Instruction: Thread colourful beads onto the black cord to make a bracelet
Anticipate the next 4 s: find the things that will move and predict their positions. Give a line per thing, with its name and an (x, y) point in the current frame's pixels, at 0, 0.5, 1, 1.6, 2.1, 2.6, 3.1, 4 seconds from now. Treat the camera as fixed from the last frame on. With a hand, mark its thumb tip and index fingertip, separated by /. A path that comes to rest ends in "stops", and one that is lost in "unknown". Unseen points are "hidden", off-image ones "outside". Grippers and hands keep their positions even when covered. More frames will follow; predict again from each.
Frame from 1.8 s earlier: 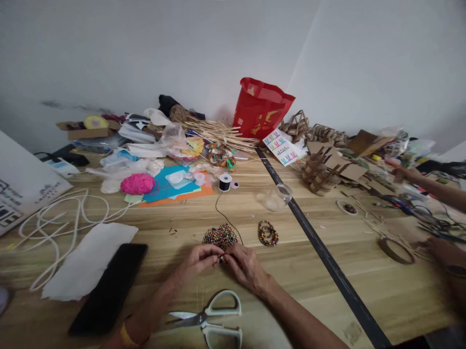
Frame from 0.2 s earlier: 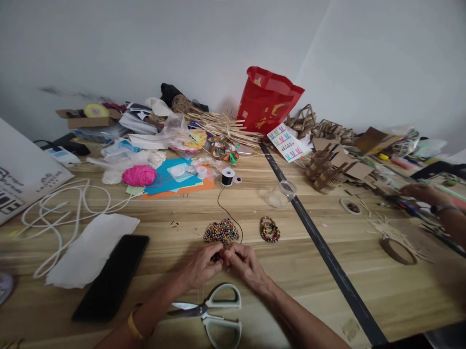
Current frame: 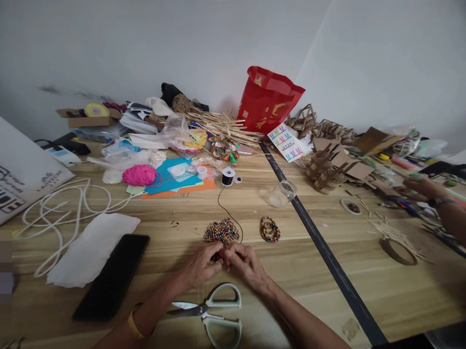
left hand: (222, 261)/(225, 265) (227, 253)/(220, 256) (224, 248)/(219, 251) (226, 246)/(217, 251) (225, 245)/(216, 251) (227, 255)/(225, 247) (227, 256)/(224, 252) (224, 267)/(229, 237)
right hand: (228, 253)/(229, 267) (235, 244)/(234, 233) (225, 258)/(224, 258) (227, 255)/(224, 258) (224, 258)/(221, 263) (230, 246)/(230, 250) (228, 253)/(227, 255) (222, 265)/(223, 262)

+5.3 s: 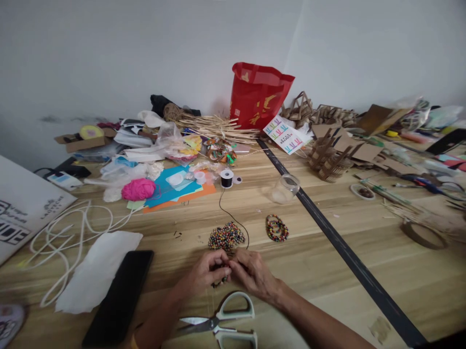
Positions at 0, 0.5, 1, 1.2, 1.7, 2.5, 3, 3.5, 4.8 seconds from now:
white-handled scissors: (218, 323) (218, 323) (218, 323) (217, 326) (225, 303) (232, 256) (232, 256) (231, 256) (234, 258)
colourful beaded bracelet: (219, 274) (215, 276) (205, 262) (203, 259) (201, 253) (204, 256) (208, 259) (208, 260) (204, 260)
black cord: (237, 221) (238, 223) (244, 233) (242, 230) (240, 229) (235, 226) stops
left hand: (233, 270)/(226, 272) (228, 267)/(227, 269) (217, 250)/(214, 249) (214, 246)/(212, 246) (207, 240)/(206, 241) (210, 242)/(212, 241) (216, 247)/(215, 246) (215, 247)/(217, 246) (214, 250)/(214, 250)
right hand: (231, 264)/(234, 277) (231, 264)/(232, 275) (229, 330)/(222, 311) (227, 340)/(218, 319) (246, 315)/(221, 301) (229, 273)/(228, 247) (232, 268)/(227, 247) (231, 267)/(227, 247) (233, 275)/(228, 259)

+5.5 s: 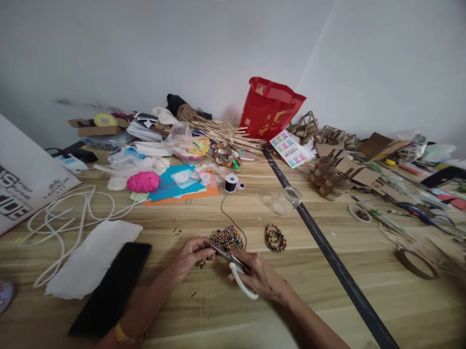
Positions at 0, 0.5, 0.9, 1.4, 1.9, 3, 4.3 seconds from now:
white-handled scissors: (234, 263) (232, 262) (227, 267) (210, 291) hidden (218, 288) (218, 288)
colourful beaded bracelet: (205, 260) (204, 259) (191, 238) (194, 239) (191, 237) (219, 260) (228, 263)
left hand: (215, 251)/(216, 252) (215, 250)/(215, 251) (195, 228)/(195, 226) (197, 229)/(196, 227) (192, 227)/(192, 226) (224, 254)/(221, 252) (231, 264)/(229, 264)
right hand: (229, 278)/(227, 268) (228, 276)/(226, 267) (232, 280)/(226, 270) (218, 303)/(205, 285) unknown

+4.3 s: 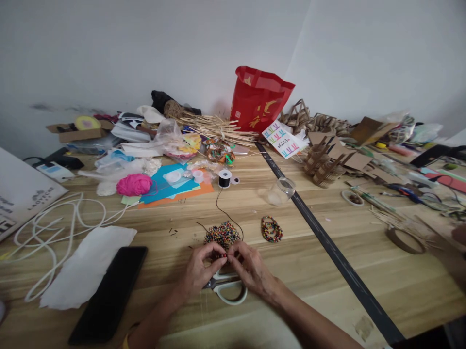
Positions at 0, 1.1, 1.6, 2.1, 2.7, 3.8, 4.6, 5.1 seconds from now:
colourful beaded bracelet: (224, 259) (225, 262) (222, 260) (254, 232) (270, 230) stops
black cord: (237, 224) (237, 224) (237, 224) (237, 224) (237, 224) (227, 219) (239, 233) (248, 230)
left hand: (227, 259)/(225, 259) (224, 251)/(227, 260) (222, 251)/(223, 253) (222, 252)/(220, 252) (212, 244)/(213, 245) (205, 240)/(208, 235) (213, 251)/(218, 255) (215, 255)/(218, 261)
right hand: (230, 258)/(229, 260) (231, 249)/(230, 247) (226, 259)/(226, 255) (253, 232)/(248, 232) (269, 218)/(266, 219) (223, 242)/(221, 244) (248, 246)/(244, 251) (256, 257)/(257, 261)

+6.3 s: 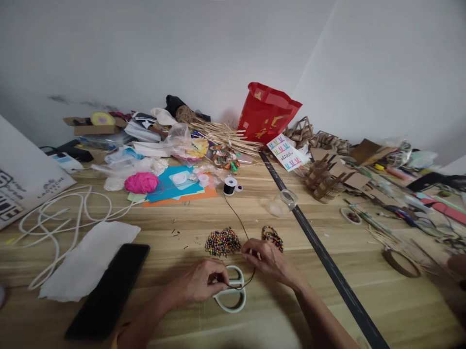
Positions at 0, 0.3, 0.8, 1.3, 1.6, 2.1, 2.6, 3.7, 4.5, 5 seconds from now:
white-handled scissors: (218, 288) (218, 288) (218, 288) (218, 288) (218, 288) (216, 297) (212, 320) stops
left hand: (224, 285)/(230, 291) (222, 275)/(227, 278) (219, 264)/(220, 268) (222, 269)/(224, 274) (222, 268)/(225, 270) (222, 283)/(226, 288) (230, 285)/(225, 292) (230, 269)/(219, 274) (228, 271)/(220, 275) (210, 246)/(212, 248)
right hand: (245, 256)/(242, 258) (229, 280)/(230, 278) (234, 273)/(235, 268) (227, 271)/(228, 274) (236, 261)/(236, 266) (237, 256)/(239, 255) (230, 266)/(232, 268) (226, 274)/(226, 271) (227, 269)/(227, 274) (230, 266)/(230, 270)

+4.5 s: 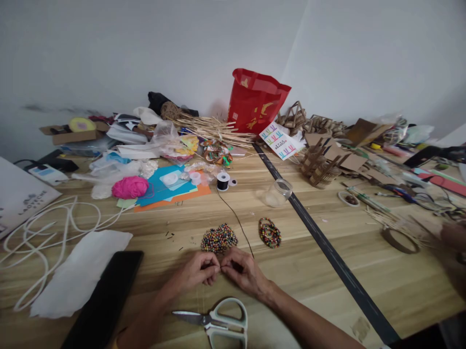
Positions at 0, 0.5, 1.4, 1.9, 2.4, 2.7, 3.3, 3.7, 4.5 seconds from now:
small bead: hidden hidden hidden (204, 247) (206, 246) (213, 250) stops
left hand: (223, 269)/(216, 274) (205, 246)/(207, 248) (201, 251)/(204, 252) (203, 250)/(207, 253) (205, 249)/(205, 250) (214, 254)/(212, 252) (214, 252)/(214, 246) (212, 255)/(213, 249) (212, 256)/(213, 250)
right hand: (222, 267)/(223, 272) (226, 264)/(226, 268) (225, 265)/(225, 269) (225, 265)/(225, 269) (226, 265)/(226, 268) (225, 260)/(226, 264) (219, 252)/(220, 255) (217, 254)/(217, 258) (216, 256)/(217, 259)

